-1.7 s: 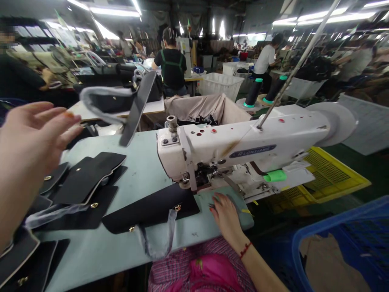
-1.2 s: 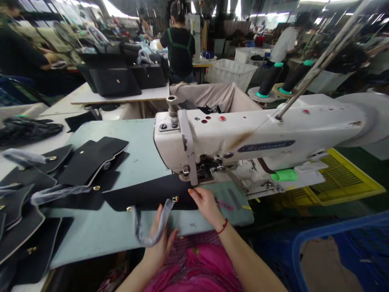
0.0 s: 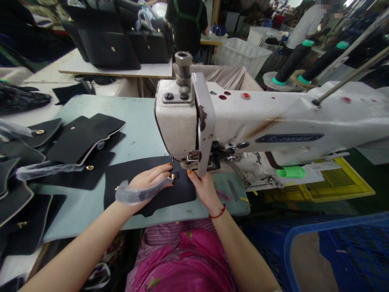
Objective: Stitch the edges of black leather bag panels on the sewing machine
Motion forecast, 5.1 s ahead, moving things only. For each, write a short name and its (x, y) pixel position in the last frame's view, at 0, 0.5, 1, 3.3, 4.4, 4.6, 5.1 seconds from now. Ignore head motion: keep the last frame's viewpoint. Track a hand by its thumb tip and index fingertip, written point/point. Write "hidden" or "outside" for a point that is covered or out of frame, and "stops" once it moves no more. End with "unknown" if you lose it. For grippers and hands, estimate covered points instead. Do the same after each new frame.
black leather bag panel with wrapped handle: (151, 185) (147, 183) (144, 184) (156, 173) (154, 172) stops
left hand: (169, 184)/(170, 177) (168, 177)/(168, 173) (168, 175)/(168, 171) (169, 156)/(162, 153) (187, 173)/(179, 182) (187, 172)/(179, 182) (187, 168)/(177, 176)
right hand: (189, 171)/(197, 184) (189, 191)/(188, 200) (188, 190)/(187, 200) (187, 170)/(187, 186) (195, 186)/(191, 191) (194, 194)/(192, 197) (194, 197)/(190, 198)

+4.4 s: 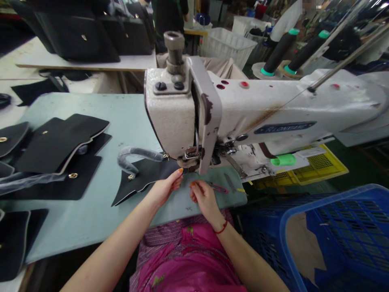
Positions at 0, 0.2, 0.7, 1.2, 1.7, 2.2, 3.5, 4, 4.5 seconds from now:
black leather bag panel with wrapped handle: (149, 173) (149, 174) (147, 173) (148, 187) (157, 199) (157, 205) (184, 218) (185, 225) (183, 214)
left hand: (183, 171)/(176, 181) (183, 170)/(176, 181) (183, 166)/(173, 174) (183, 165)/(179, 174) (183, 182)/(186, 183) (181, 160)/(179, 148) (178, 193)/(176, 188) (178, 193)/(173, 189) (179, 186)/(173, 181)
right hand: (193, 183)/(190, 188) (193, 191)/(190, 194) (192, 193)/(189, 195) (192, 194)/(189, 196) (195, 181)/(187, 182) (175, 171)/(182, 185) (188, 206)/(188, 211) (191, 205)/(191, 212) (188, 196)/(188, 203)

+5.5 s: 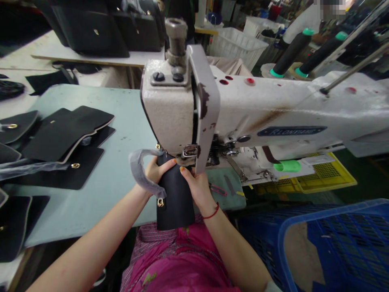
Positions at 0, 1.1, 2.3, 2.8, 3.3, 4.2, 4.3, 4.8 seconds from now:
black leather bag panel with wrapped handle: (176, 180) (165, 171) (163, 166) (164, 166) (164, 167) (171, 170) stops
right hand: (181, 168)/(180, 174) (184, 164)/(180, 177) (184, 163)/(177, 173) (180, 170)/(174, 179) (184, 171)/(178, 180) (179, 173)/(182, 185) stops

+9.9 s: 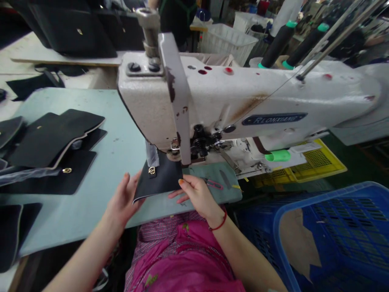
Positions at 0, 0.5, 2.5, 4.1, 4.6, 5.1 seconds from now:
black leather bag panel with wrapped handle: (160, 165) (164, 164) (156, 154) (144, 178) (143, 176) (140, 185)
left hand: (136, 170)/(149, 167) (172, 179)/(171, 176) (172, 163)/(167, 174) unknown
right hand: (178, 179)/(180, 187) (181, 185)/(175, 189) (186, 187)/(182, 194) (190, 182)/(186, 190) (174, 164)/(178, 178) (177, 164)/(184, 178)

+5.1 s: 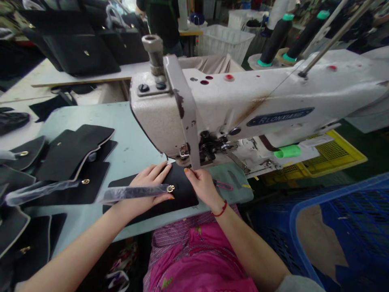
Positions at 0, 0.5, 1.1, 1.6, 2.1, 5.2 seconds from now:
black leather bag panel with wrapped handle: (152, 191) (151, 192) (149, 191) (151, 194) (152, 191) (140, 180)

